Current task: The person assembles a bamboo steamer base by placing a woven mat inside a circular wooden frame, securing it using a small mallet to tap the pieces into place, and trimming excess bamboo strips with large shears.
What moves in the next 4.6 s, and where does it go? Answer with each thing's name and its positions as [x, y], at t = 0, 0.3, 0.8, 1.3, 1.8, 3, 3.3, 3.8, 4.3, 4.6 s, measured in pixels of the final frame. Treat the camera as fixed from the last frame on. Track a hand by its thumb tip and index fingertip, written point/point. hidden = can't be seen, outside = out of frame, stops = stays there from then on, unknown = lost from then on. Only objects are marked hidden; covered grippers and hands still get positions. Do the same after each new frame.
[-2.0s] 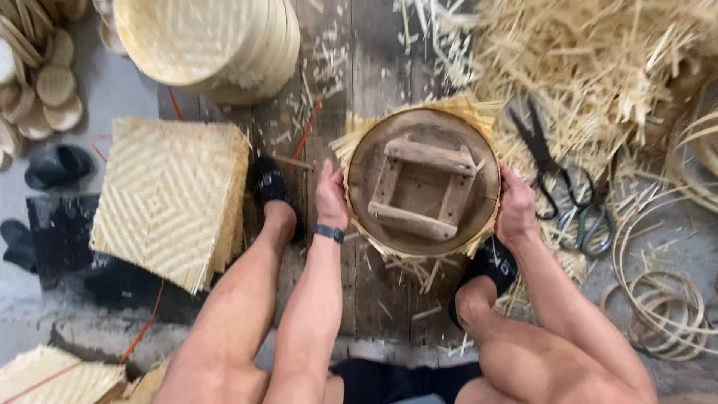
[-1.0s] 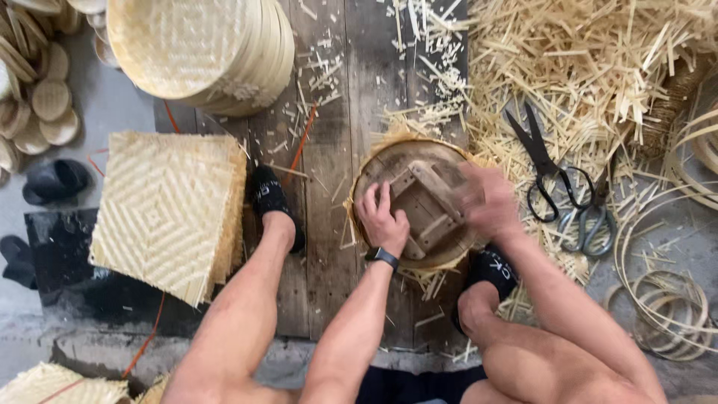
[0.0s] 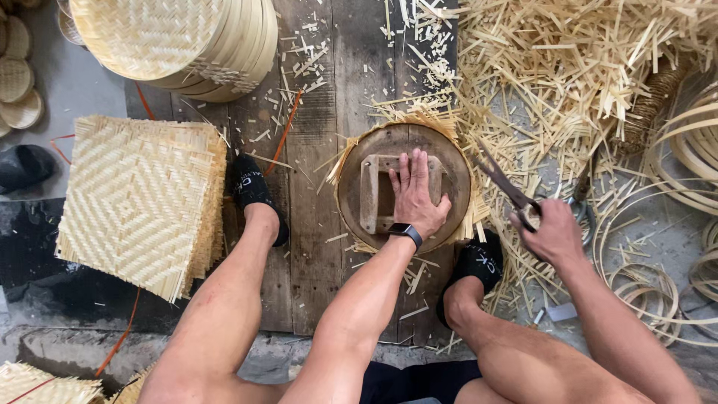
round wooden stool mold: [404, 189] [403, 190] [403, 191] [404, 195] [403, 195] [401, 201] [397, 197] stops
round woven bamboo tray: [404, 189] [403, 190] [403, 191] [404, 195] [403, 195] [401, 201] [397, 197] stops
large black shears: [519, 200] [492, 185] [500, 172] [503, 171] [491, 171] [470, 160] [484, 163] [489, 156] [479, 162] [455, 155]
left hand: [447, 197]/[420, 151] [445, 200]/[420, 152] [437, 210]/[426, 156] [424, 230]/[441, 179] [436, 219]/[410, 170] [426, 241]/[414, 188] [404, 246]/[413, 197] [404, 238]/[398, 191] [423, 226]/[408, 172] [423, 231]/[412, 175]
right hand: [510, 215]/[537, 217] [502, 205]/[521, 199] [507, 181]/[527, 182] [516, 180]/[534, 185] [509, 186]/[526, 182] [483, 182]/[508, 171] [502, 173]/[518, 172] [511, 172]/[523, 172] [493, 174]/[509, 177] [463, 178]/[490, 156]

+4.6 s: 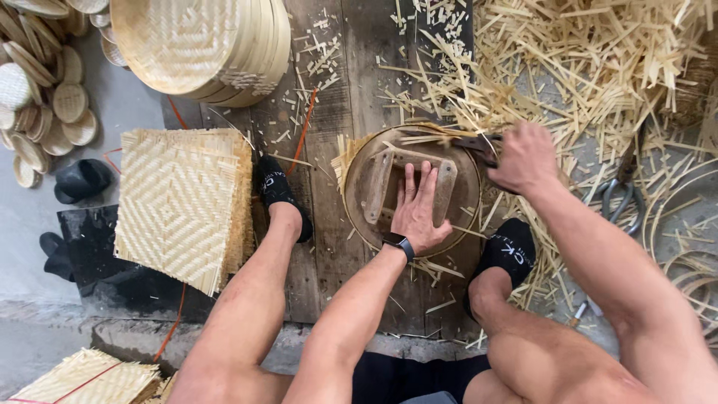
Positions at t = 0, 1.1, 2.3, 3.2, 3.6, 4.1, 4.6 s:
large black shears: [477, 144] [505, 163] [484, 146] [517, 155] [521, 143] [498, 155] [481, 152]
left hand: [447, 224]/[432, 167] [436, 232]/[448, 179] [458, 218]/[428, 172] [426, 250]/[441, 203] [421, 250]/[434, 210] [450, 229]/[423, 172] [442, 237]/[430, 177]
right hand: [490, 166]/[519, 140] [516, 182]/[541, 171] [504, 166]/[533, 159] [533, 172]/[561, 162] [534, 167]/[558, 168] [517, 169]/[536, 160] [501, 167]/[524, 159]

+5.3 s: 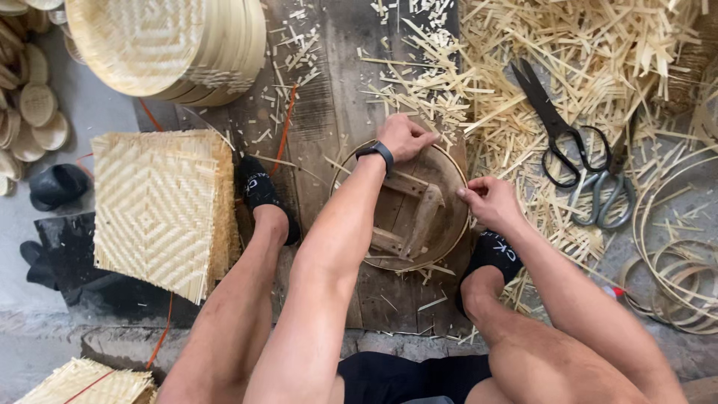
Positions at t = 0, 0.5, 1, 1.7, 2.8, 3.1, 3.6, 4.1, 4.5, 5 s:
round wooden stool mold: [401, 203] [398, 206] [400, 204] [405, 195] [410, 163] [454, 182] [486, 209] [495, 210] [457, 185] [427, 175]
round woven bamboo tray: [401, 203] [397, 206] [401, 202] [410, 190] [411, 154] [455, 125] [357, 114] [361, 18] outside outside
left hand: [435, 138]/[426, 137] [427, 138]/[414, 138] [357, 160]/[351, 155] [345, 208]/[345, 214] [346, 171]/[341, 179] [406, 204]/[390, 164] [298, 166]/[313, 149] [362, 96]/[361, 90] [343, 148]/[323, 84] [229, 238]/[188, 226]
right hand: [460, 192]/[468, 190] [460, 194]/[469, 197] [465, 212]/[473, 206] [472, 200]/[476, 190] [427, 182]/[429, 157] [458, 164]/[445, 143] [546, 198]/[518, 180] [548, 173]/[516, 161] [518, 161]/[484, 149] [471, 201]/[470, 192]

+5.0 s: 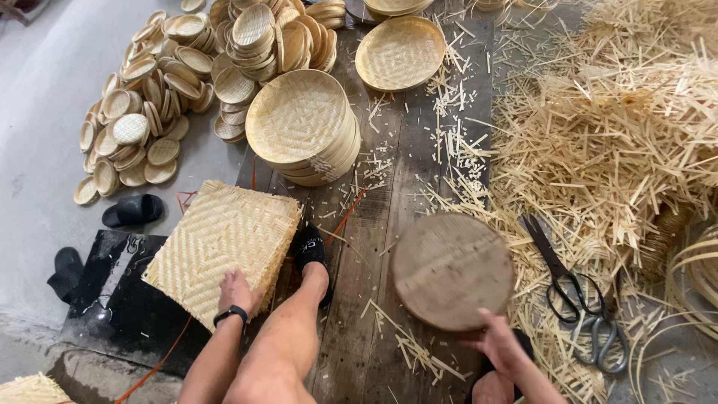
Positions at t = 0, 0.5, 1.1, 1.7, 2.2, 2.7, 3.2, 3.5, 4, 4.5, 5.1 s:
round wooden stool mold: [452, 272] [438, 260] [438, 260] hidden hidden hidden hidden hidden hidden hidden hidden
square woven bamboo mat: [221, 249] [223, 241] [348, 209] [441, 262] [436, 246] [439, 245] [435, 249] [450, 251] stops
thin bamboo hoop: [648, 374] [648, 374] [648, 374] [648, 374] [648, 374] [648, 374] [648, 374] outside outside [575, 237] [475, 258]
left hand: [263, 291]/[237, 268] [237, 277]/[235, 275] [320, 266]/[319, 265] [382, 261]/[363, 252] [383, 263]/[376, 264] [390, 260]/[378, 263] [378, 264]/[370, 261] [382, 256]/[360, 238] [401, 236]/[380, 212] [421, 216]/[446, 225] [363, 217]/[375, 240]
right hand: [479, 308]/[477, 307] [468, 310]/[465, 319] [504, 306]/[494, 314] [490, 291]/[493, 286] [428, 293]/[434, 262] [431, 296]/[435, 263] [486, 289]/[492, 271] [636, 389]/[664, 386] outside outside/[713, 240] [610, 193]/[596, 233]

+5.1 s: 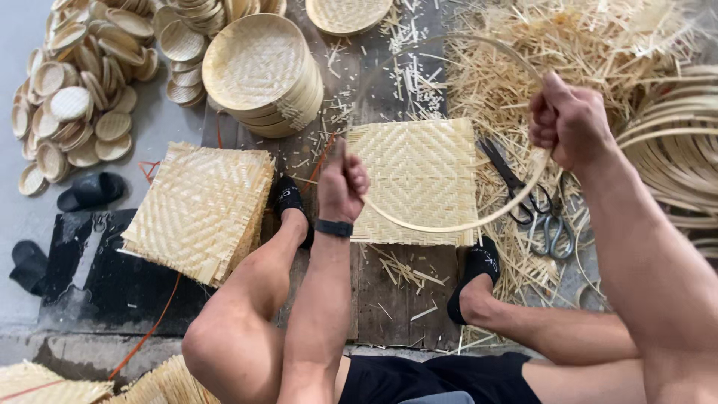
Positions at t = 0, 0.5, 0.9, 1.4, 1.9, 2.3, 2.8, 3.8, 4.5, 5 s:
thin bamboo hoop: [449, 132] [506, 213] [498, 226] [489, 191] [453, 148] [447, 168] [449, 158] [412, 177] stops
left hand: [335, 142]/[350, 162] [429, 128]/[438, 156] [415, 127]/[415, 163] [395, 126]/[406, 158] [343, 124]/[368, 132] [366, 118]/[369, 140] [350, 129]/[363, 148] [355, 193]/[351, 183] [359, 195]/[354, 191] [360, 196]/[356, 195]
right hand: [551, 74]/[543, 112] [466, 131]/[504, 108] [448, 132]/[497, 134] [516, 81]/[519, 110] [565, 95]/[535, 91] [537, 115]/[516, 148] [555, 116]/[531, 144] [469, 184]/[471, 174] [473, 180]/[477, 176] [473, 184]/[477, 181]

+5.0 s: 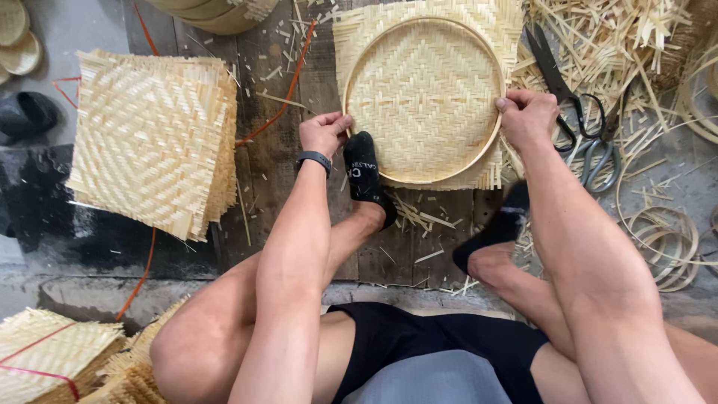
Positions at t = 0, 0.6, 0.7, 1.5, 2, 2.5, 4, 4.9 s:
square woven bamboo mat: [425, 98] [425, 98] [425, 108] [425, 116] [422, 120] [418, 126] [414, 109] [433, 122]
thin bamboo hoop: [423, 101] [427, 106] [426, 116] [424, 118] [421, 119] [418, 124] [416, 112] [431, 118]
left hand: [348, 117]/[344, 115] [393, 60]/[386, 37] [417, 46]/[415, 29] [419, 31]/[408, 47] [418, 36]/[395, 67] [409, 34]/[396, 55] [326, 84]/[325, 103] [290, 88]/[311, 64]
right hand: [501, 99]/[507, 94] [400, 176]/[404, 134] [382, 187]/[378, 147] [439, 34]/[442, 43] [477, 44]/[466, 80] [474, 51]/[469, 72] [517, 159]/[524, 154] [505, 128]/[497, 132]

